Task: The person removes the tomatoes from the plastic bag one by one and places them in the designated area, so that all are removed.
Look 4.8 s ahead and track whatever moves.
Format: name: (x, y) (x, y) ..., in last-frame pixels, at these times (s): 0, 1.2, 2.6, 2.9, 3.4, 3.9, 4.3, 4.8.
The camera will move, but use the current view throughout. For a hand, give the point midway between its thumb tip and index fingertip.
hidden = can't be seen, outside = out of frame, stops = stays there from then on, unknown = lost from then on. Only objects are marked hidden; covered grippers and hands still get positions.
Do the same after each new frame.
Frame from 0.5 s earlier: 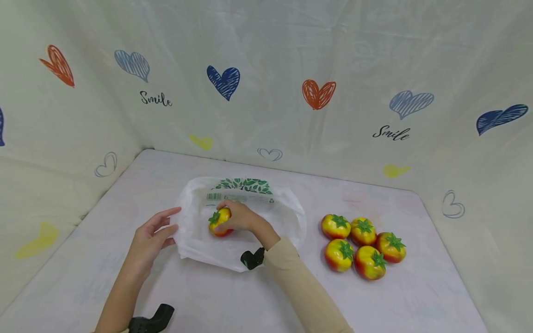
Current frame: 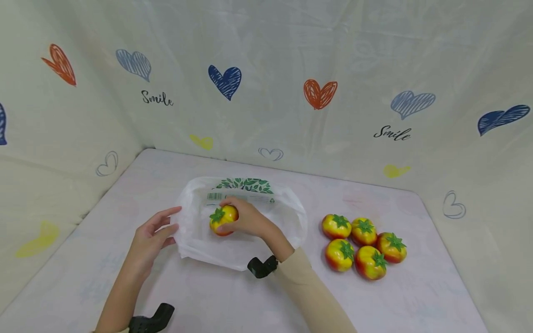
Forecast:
yellow-red toy tomato: (223, 220) (266, 239) (376, 262) (399, 269) (407, 274) (401, 277) (393, 278) (391, 276)
yellow-red toy tomato: (371, 263) (371, 263) (371, 263) (371, 263) (371, 263) (371, 263) (363, 260) (360, 258)
right hand: (214, 219) (260, 238) (380, 258) (406, 266) (414, 269) (408, 272) (400, 274) (397, 272)

